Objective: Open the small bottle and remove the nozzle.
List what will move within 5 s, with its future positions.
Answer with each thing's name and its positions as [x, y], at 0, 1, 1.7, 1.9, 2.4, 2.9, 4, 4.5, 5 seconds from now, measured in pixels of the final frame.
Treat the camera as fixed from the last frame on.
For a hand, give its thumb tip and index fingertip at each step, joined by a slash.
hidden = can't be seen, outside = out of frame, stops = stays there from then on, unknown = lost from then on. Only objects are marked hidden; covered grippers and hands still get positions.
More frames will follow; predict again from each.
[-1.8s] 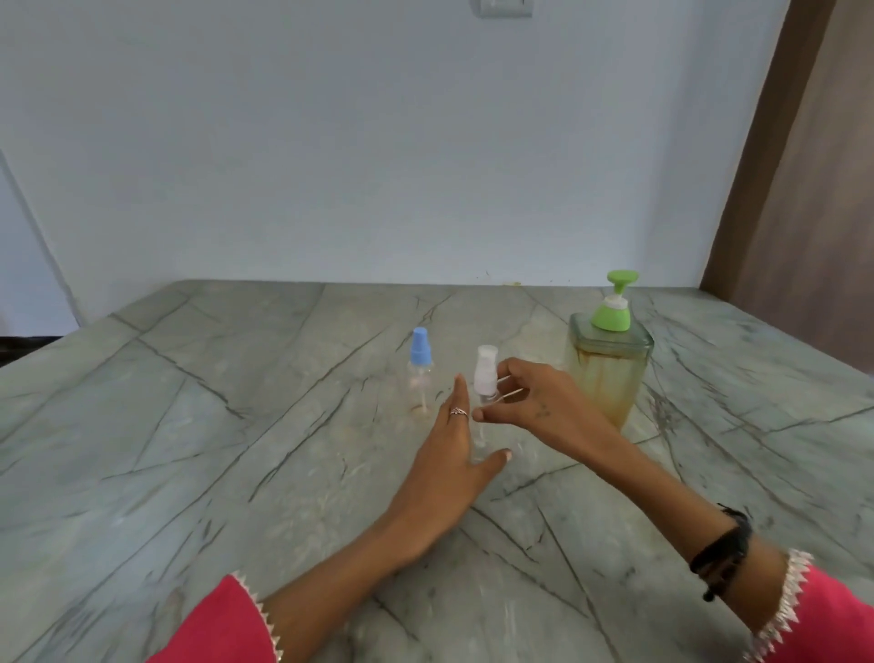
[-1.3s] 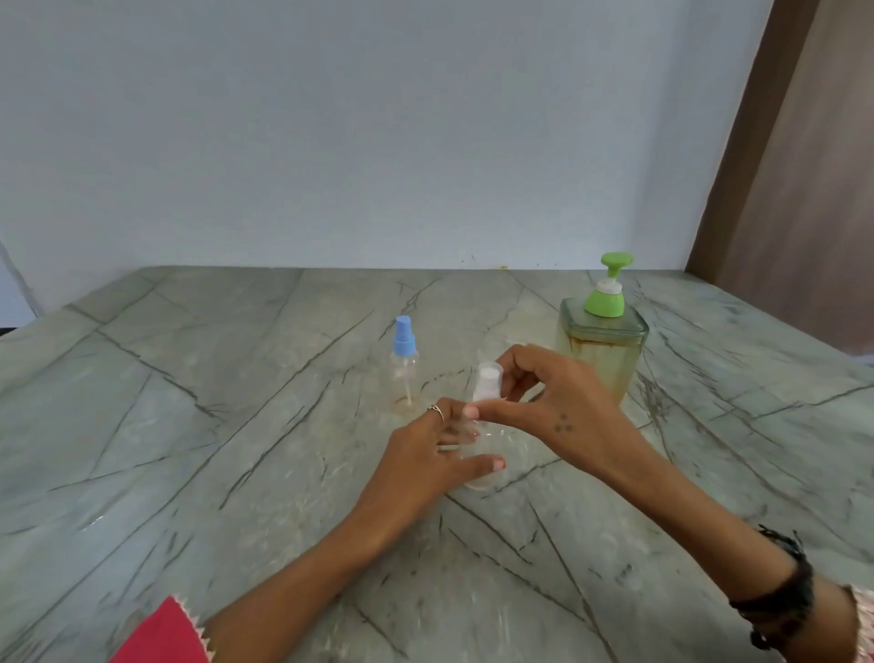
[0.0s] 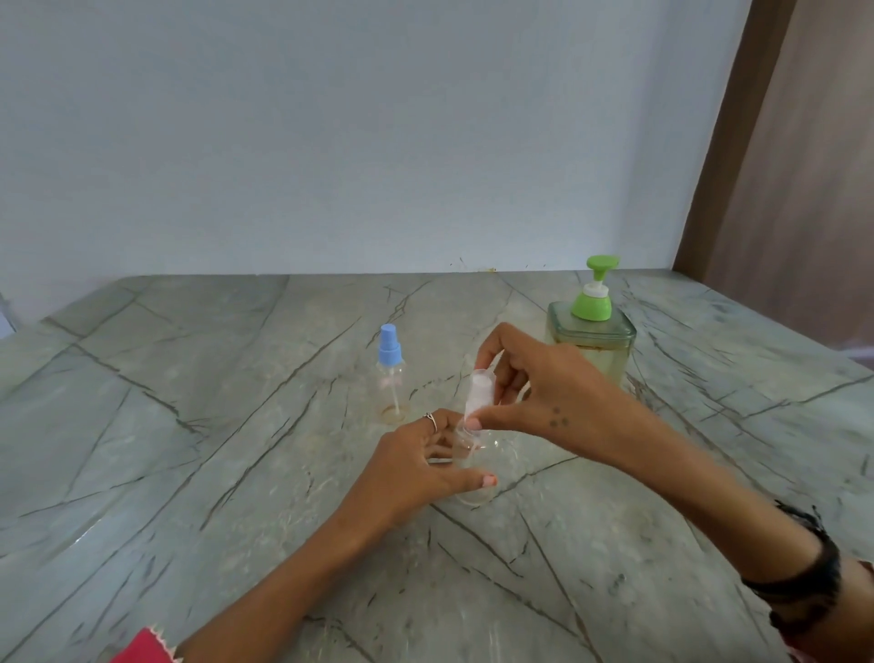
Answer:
wider small clear bottle: [475, 469] [476, 466] [473, 459] [472, 456] [465, 444] [462, 450] stops
white spray nozzle with tube: [479, 396] [480, 364] [479, 349] [447, 356] [443, 364] stops
narrower small clear bottle: [392, 394] [392, 394] [392, 394] [392, 394] [392, 394] hidden [382, 458] stops
blue spray nozzle with tube: [389, 347] [389, 347] [389, 347] [389, 347] [389, 347] [389, 347] [382, 395] [383, 404] [384, 405]
left hand: [495, 477]/[482, 423] [497, 476]/[484, 424] [495, 467]/[481, 415] [495, 467]/[477, 414] [490, 455]/[462, 406] [439, 384]/[425, 385] [408, 451]/[389, 421] stops
right hand: [461, 422]/[470, 369] [459, 390]/[462, 310] [466, 352]/[486, 326] [440, 361]/[456, 323] [437, 373]/[451, 332] [456, 361]/[467, 343] [358, 418]/[392, 382] [367, 423]/[384, 400] [375, 428]/[356, 357]

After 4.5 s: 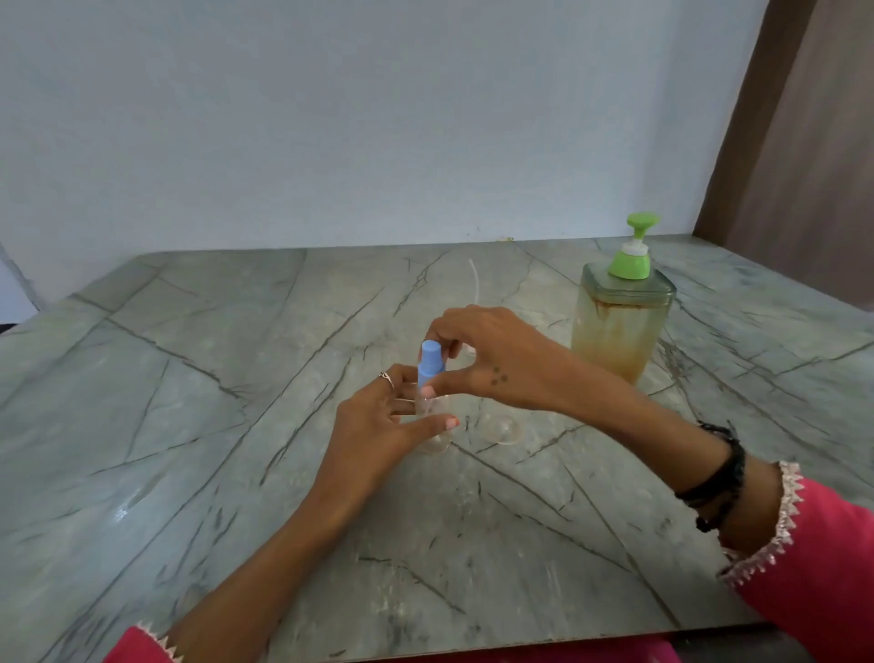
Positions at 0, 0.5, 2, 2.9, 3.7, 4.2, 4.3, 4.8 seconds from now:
wider small clear bottle: [501, 418] [501, 418] [501, 418] [501, 418] [501, 418] [501, 418] [501, 418] [540, 373]
narrower small clear bottle: [432, 418] [433, 419] [426, 402] [424, 401] [423, 394] stops
blue spray nozzle with tube: [430, 364] [433, 363] [456, 281] [470, 363] [474, 361] [512, 347] stops
left hand: [456, 414]/[440, 380] [457, 410]/[441, 374] [448, 398]/[434, 367] [443, 397]/[420, 358] [456, 392]/[391, 315] [522, 421]/[511, 348] [530, 418]/[503, 337] [574, 381]/[547, 332]
right hand: [417, 381]/[430, 360] [426, 386]/[403, 318] [448, 290]/[462, 276] [469, 364]/[481, 356] [499, 364]/[496, 353] [530, 353]/[532, 354] [544, 347]/[545, 348] [634, 270]/[673, 236]

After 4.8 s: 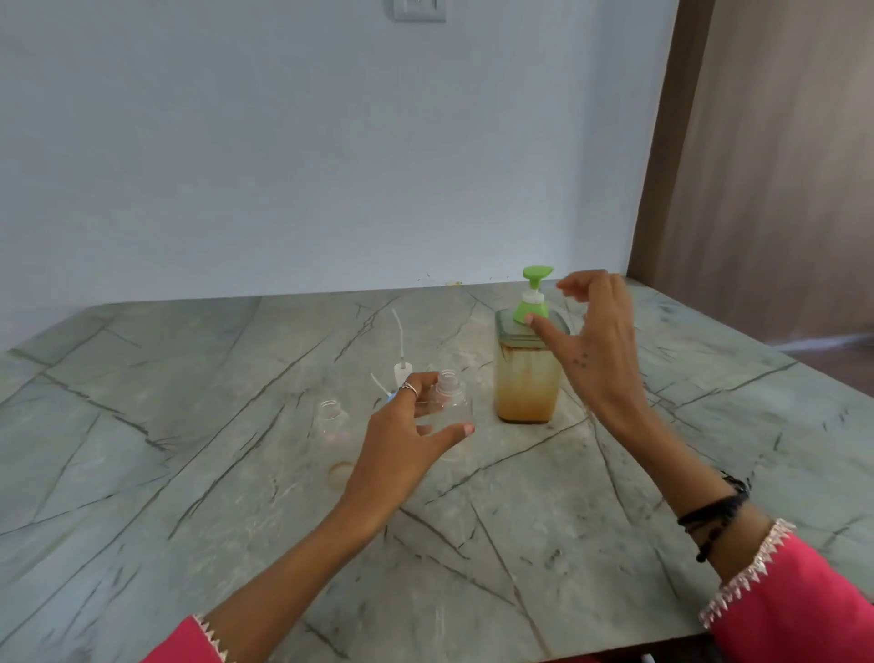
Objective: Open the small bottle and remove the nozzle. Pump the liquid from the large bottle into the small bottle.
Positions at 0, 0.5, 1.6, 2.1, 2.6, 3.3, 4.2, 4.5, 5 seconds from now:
wider small clear bottle: [445, 414] [474, 378] [469, 365] [471, 360] [471, 359] [471, 361] [477, 368] [478, 364] [457, 352]
large soap bottle with green pump: [529, 360] [526, 361] [532, 400] [532, 399] [537, 402] [539, 405] [542, 414] [542, 411] [532, 409]
left hand: [474, 420]/[448, 375] [501, 384]/[474, 335] [495, 374]/[472, 324] [496, 365]/[471, 316] [495, 365]/[468, 315] [495, 365]/[468, 316] [506, 377]/[476, 326] [505, 376]/[478, 323] [483, 355]/[461, 303]
right hand: [527, 317]/[557, 286] [503, 304]/[543, 271] [539, 360]/[541, 271] [516, 350]/[539, 297] [537, 353]/[545, 303] [541, 355]/[559, 310] [542, 364]/[543, 301] [528, 360]/[560, 321] [538, 352]/[524, 305]

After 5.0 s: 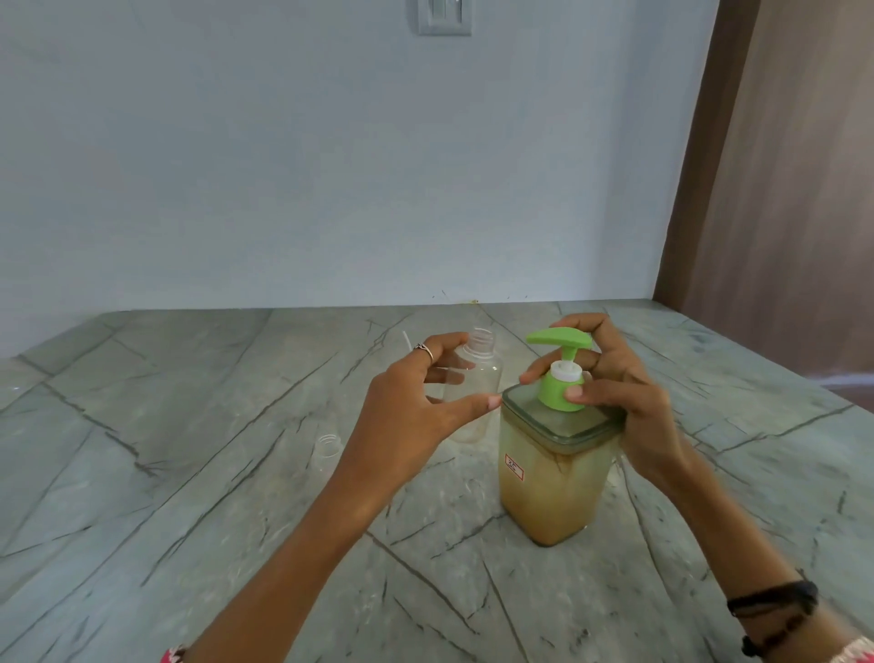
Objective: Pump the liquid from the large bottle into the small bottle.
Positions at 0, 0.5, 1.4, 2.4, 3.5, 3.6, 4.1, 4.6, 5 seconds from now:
large soap bottle with green pump: [556, 455] [543, 455] [540, 448] stops
left hand: [502, 393]/[479, 333] [513, 402]/[497, 336] [527, 403]/[498, 338] [519, 399]/[489, 340] [522, 399]/[495, 341] stops
right hand: [565, 393]/[550, 337] [522, 389]/[554, 315] [553, 353]/[543, 328] [533, 371]/[537, 322] [538, 368]/[538, 330] [538, 367]/[538, 330] [536, 369]/[545, 359] [538, 368]/[539, 339] [538, 368]/[545, 340]

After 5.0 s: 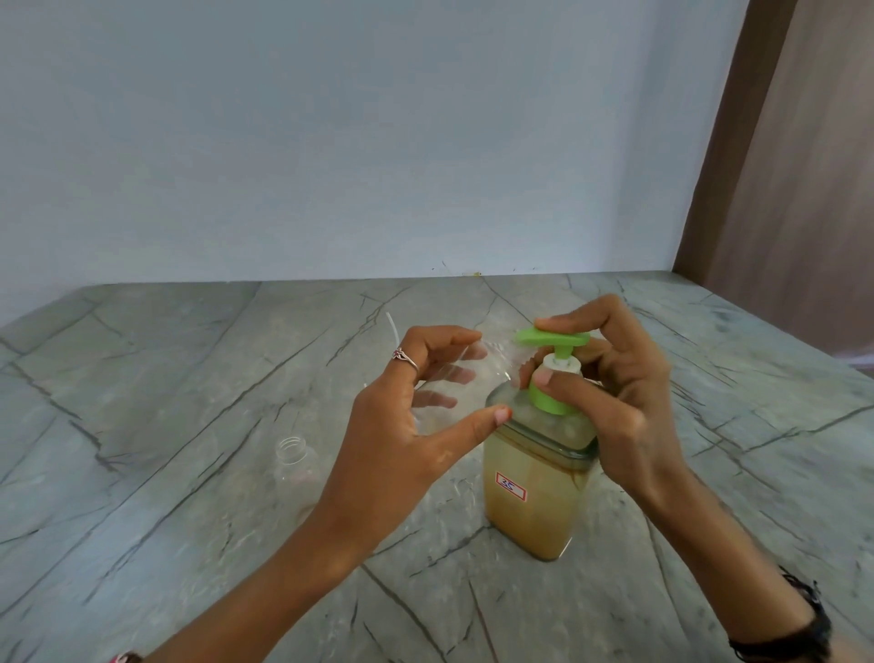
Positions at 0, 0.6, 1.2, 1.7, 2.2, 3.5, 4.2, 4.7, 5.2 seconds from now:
right hand: [536, 367]/[545, 334] [528, 384]/[536, 312] [523, 383]/[544, 349] [530, 376]/[536, 315] [529, 382]/[545, 349] [535, 358]/[535, 318] [531, 359]/[539, 326] [531, 358]/[537, 334] [536, 353]/[545, 326]

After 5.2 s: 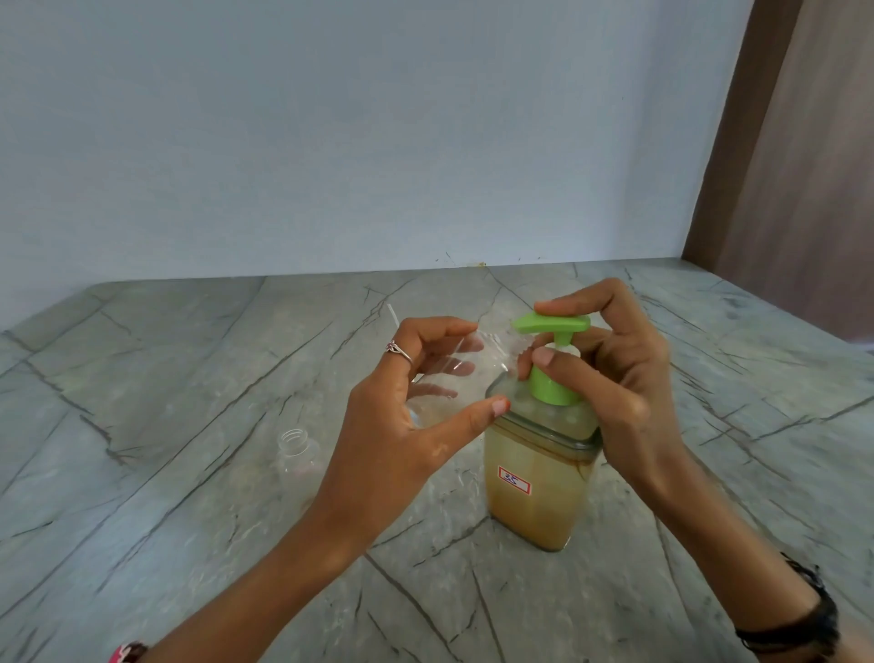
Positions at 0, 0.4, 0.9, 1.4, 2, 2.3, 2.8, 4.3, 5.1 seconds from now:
right hand: [536, 342]/[545, 313] [577, 279]/[510, 357] [553, 309]/[512, 360] [544, 312]/[519, 314] [587, 302]/[540, 314] [530, 360]/[547, 315] [525, 352]/[566, 340] [588, 313]/[534, 318] [575, 323]/[540, 314]

